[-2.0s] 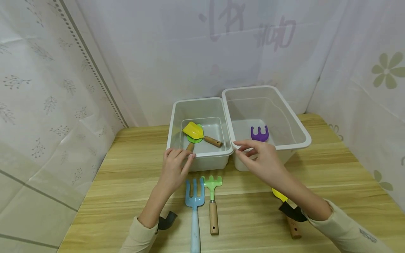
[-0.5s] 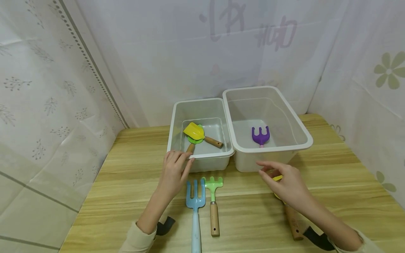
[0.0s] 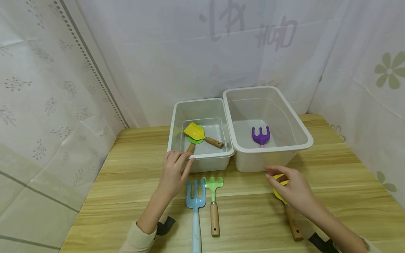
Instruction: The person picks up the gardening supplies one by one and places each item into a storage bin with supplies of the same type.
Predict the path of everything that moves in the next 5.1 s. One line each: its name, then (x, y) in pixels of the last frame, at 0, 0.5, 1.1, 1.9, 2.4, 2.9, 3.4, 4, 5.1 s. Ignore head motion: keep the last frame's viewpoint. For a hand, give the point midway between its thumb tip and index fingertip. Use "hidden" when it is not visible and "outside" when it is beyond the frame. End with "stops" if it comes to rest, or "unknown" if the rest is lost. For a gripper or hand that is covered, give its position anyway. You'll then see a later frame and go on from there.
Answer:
right hand: (261, 174) (267, 179) (273, 184) (276, 192) (276, 197) (278, 197) (280, 195) (281, 194) (281, 192)

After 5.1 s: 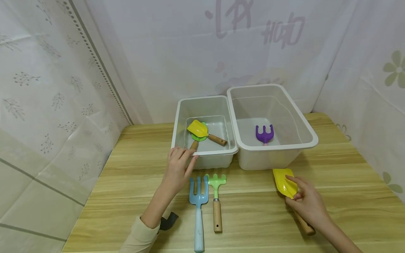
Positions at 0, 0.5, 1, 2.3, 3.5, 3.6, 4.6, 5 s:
yellow shovel with wooden handle: (291, 196) (290, 197) (289, 196) (290, 195) (288, 187) (289, 186) (285, 168) (281, 161)
right hand: (284, 190) (282, 192) (279, 191) (283, 186) (277, 175) (277, 173) (272, 156) (269, 149)

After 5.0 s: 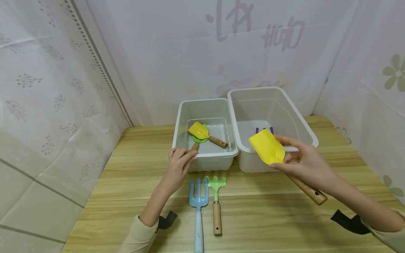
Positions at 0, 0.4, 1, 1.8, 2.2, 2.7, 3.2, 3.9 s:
yellow shovel with wooden handle: (281, 163) (276, 155) (269, 147) (264, 138) (260, 134) (254, 131) (252, 127) (245, 120)
right hand: (269, 151) (264, 144) (256, 138) (250, 129) (246, 125) (241, 123) (238, 119) (232, 112)

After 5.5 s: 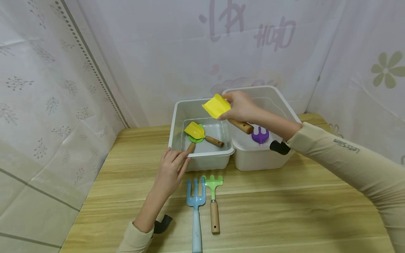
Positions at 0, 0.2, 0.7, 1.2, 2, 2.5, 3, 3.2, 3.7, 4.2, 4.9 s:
yellow shovel with wooden handle: (227, 114) (225, 115) (221, 113) (213, 112) (204, 113) (204, 115) (201, 139) stops
right hand: (216, 107) (214, 107) (210, 107) (203, 107) (196, 109) (197, 110) (198, 108) (198, 107) (200, 107) (203, 107) (210, 110)

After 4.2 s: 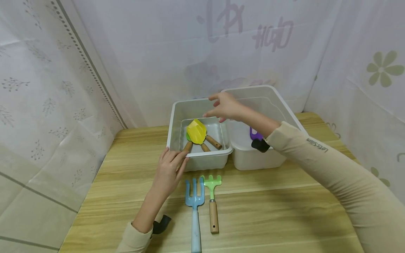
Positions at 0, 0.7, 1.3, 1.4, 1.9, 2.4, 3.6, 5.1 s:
right hand: (201, 107) (208, 110) (215, 115) (216, 116) (218, 119) (221, 116) (245, 120) (264, 133)

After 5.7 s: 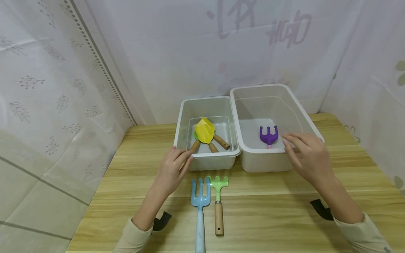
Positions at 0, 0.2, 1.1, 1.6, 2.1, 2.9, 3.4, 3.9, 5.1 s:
left hand: (188, 157) (188, 157) (184, 157) (184, 162) (188, 169) (192, 184) (196, 192) (196, 198) (195, 203)
right hand: (281, 139) (281, 141) (289, 147) stops

